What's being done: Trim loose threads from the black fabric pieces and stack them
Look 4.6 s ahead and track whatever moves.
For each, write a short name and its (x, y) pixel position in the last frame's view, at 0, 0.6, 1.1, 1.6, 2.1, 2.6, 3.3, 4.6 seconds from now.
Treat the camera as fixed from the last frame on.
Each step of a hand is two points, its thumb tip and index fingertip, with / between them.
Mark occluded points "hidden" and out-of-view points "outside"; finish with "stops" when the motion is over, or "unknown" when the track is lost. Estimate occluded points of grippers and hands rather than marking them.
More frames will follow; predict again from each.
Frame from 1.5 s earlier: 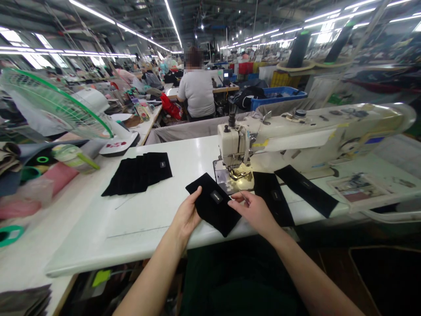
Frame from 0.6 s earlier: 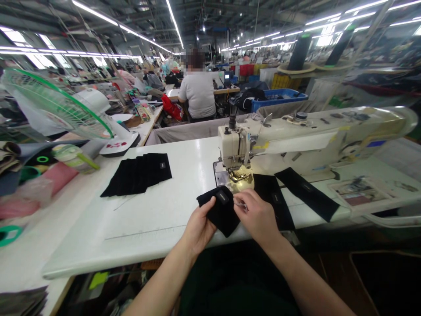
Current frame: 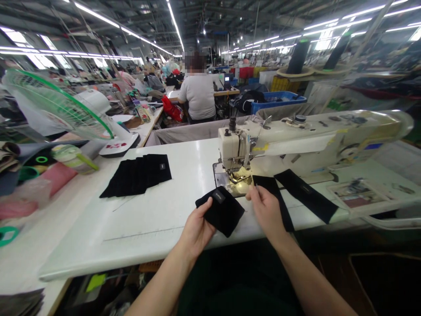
black fabric piece with label: (221, 210) (174, 167) stops
black fabric piece with label: (276, 197) (276, 197) (271, 201) (253, 227) (254, 218) (252, 217) (256, 218) (257, 219)
small metal thread snips: hidden hidden hidden hidden (295, 207) (291, 209) (286, 212) (277, 213)
left hand: (213, 199)/(219, 196) (176, 166)/(169, 155) (214, 189)/(215, 190) (248, 218)/(246, 211) (246, 217)/(243, 208) (244, 212)/(241, 207) (243, 215)/(240, 206) (242, 223)/(238, 222)
right hand: (251, 187)/(248, 199) (246, 207)/(246, 213) (275, 231)/(263, 216) (269, 223)/(265, 224) (275, 201)/(274, 212) unknown

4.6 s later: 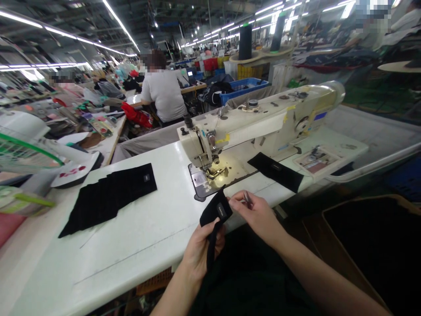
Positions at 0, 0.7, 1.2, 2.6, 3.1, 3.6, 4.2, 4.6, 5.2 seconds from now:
black fabric piece with label: (216, 217) (207, 213) (224, 229) (222, 227) (228, 221) (228, 221) (222, 216) (221, 214) (223, 211)
small metal thread snips: (248, 200) (250, 210) (259, 205) (246, 206) (261, 188) (258, 191) (252, 203) (270, 185) (266, 197)
left hand: (220, 220)/(216, 219) (207, 212)/(198, 200) (215, 215)/(225, 236) (219, 211)/(221, 207) (215, 206)/(226, 202) (212, 206)/(224, 202) (204, 203)/(217, 198) (211, 208)/(218, 202) (210, 207)/(218, 199)
right hand: (232, 200)/(233, 207) (235, 209)/(239, 221) (234, 209)/(234, 214) (231, 202)/(231, 205) (244, 185)/(245, 196) (242, 187)/(243, 195) (235, 199)/(236, 203) (254, 182)/(254, 197) (248, 192)/(247, 199)

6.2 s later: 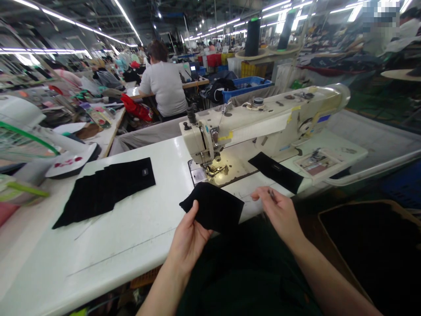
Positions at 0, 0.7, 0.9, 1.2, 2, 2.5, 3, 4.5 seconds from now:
black fabric piece with label: (214, 207) (169, 197) (172, 193) (162, 194) (222, 211) (210, 207) (214, 213) (217, 210)
small metal thread snips: (272, 196) hidden hidden hidden (254, 207) (242, 224) (245, 219) (222, 185)
left hand: (200, 204)/(207, 193) (154, 198)/(157, 183) (156, 195)/(158, 181) (167, 202)/(158, 189) (202, 193)/(201, 193) (201, 180)/(202, 180) (213, 198)/(221, 196) (213, 185)/(211, 178)
right hand: (254, 192)/(252, 200) (263, 211)/(251, 209) (245, 217)/(227, 213) (234, 211)/(225, 210) (242, 209)/(238, 204) (230, 225)/(228, 223) (233, 217)/(227, 212) (219, 185)/(218, 186)

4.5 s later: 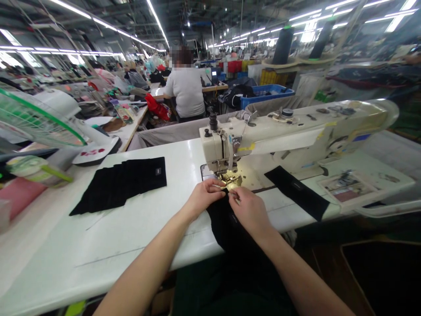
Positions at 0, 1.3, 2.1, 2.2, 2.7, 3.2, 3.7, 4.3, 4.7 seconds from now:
black fabric piece with label: (228, 223) (228, 222) (226, 222) (226, 220) (224, 221) (216, 215) stops
small metal thread snips: (236, 197) (239, 203) (275, 238) (257, 246) (255, 248) (243, 246) stops
left hand: (226, 195)/(224, 187) (222, 192)/(223, 185) (220, 190)/(221, 185) (219, 190)/(221, 183) (221, 199)/(224, 191) (218, 193)/(222, 188) (216, 190)/(222, 187) stops
right hand: (232, 196)/(231, 197) (237, 201)/(236, 206) (273, 234)/(264, 218) (263, 241)/(245, 224) (252, 240)/(241, 234) (240, 237)/(231, 230) stops

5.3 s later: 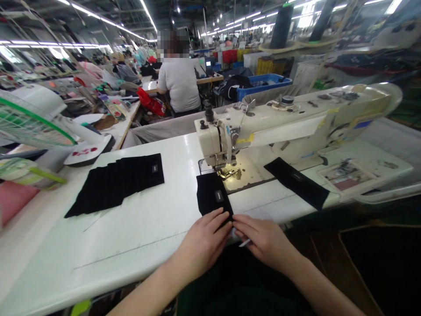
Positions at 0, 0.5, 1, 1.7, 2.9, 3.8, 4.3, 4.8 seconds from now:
small metal thread snips: (245, 242) (241, 235) (241, 191) (229, 180) (226, 179) (228, 177) (220, 183) (226, 195)
left hand: (226, 237)/(234, 226) (224, 221)/(232, 216) (218, 197)/(222, 189) (215, 198)/(220, 190) stops
right hand: (241, 232)/(231, 224) (238, 228)/(231, 225) (237, 191)/(233, 190) (226, 182)/(228, 176) (227, 181)/(225, 177) (225, 177)/(226, 179) (224, 185)/(224, 187) (226, 196)/(228, 200)

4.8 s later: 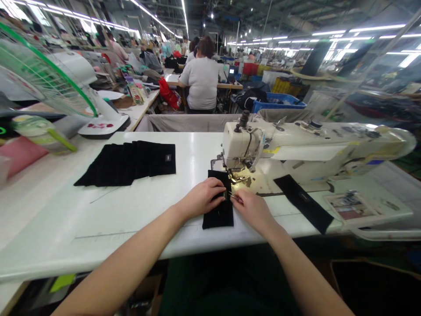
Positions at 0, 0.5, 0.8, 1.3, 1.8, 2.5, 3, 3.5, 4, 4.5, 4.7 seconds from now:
black fabric piece with label: (218, 205) (220, 205) (222, 204) (224, 206) (225, 205) (223, 196) (222, 189) (221, 183) (219, 175) (215, 160) (217, 162)
small metal thread snips: (235, 198) (249, 220) (260, 239) (243, 242) (243, 240) (239, 226) (237, 214) (234, 201) hidden hidden hidden
left hand: (225, 199)/(229, 193) (226, 199)/(230, 192) (227, 200)/(232, 192) (228, 203)/(233, 194) (227, 202)/(233, 193) (226, 194)/(231, 187) (225, 185)/(230, 180) (223, 176)/(228, 173) (222, 169)/(224, 170) (225, 178)/(225, 179) (226, 187)/(230, 183)
right hand: (235, 199)/(235, 203) (264, 216)/(271, 227) (257, 231)/(248, 223) (248, 234)/(237, 223) (248, 235)/(237, 225) (243, 222)/(234, 216) (239, 211)/(231, 206) (237, 200)/(231, 195) (233, 191)/(229, 187) (233, 187)/(231, 185) (234, 191)/(232, 187)

